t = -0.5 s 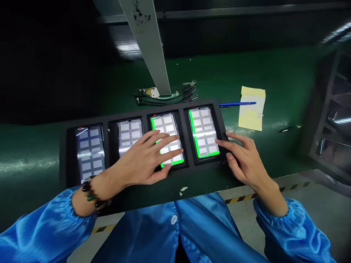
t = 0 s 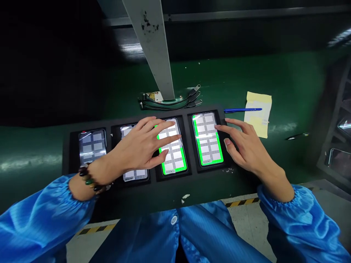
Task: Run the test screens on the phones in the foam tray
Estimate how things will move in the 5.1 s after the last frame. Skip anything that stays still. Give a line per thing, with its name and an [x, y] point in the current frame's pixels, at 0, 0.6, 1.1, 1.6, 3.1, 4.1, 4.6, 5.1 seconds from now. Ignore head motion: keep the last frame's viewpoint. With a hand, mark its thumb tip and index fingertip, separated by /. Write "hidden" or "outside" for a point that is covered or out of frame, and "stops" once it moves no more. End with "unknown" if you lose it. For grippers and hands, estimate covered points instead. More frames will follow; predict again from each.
left hand: [167, 151]/[179, 138] [164, 134]/[173, 121] [149, 138]/[157, 127] [160, 142]/[168, 131] [157, 174]/[164, 164] [159, 166]/[166, 154] [161, 163]/[168, 153] [170, 156]/[177, 147]
right hand: [225, 140]/[215, 128] [217, 126]/[206, 115] [210, 127]/[199, 117] [213, 132]/[202, 122] [217, 165]/[201, 157] [218, 157]/[205, 146] [215, 154]/[202, 143] [229, 148]/[217, 138]

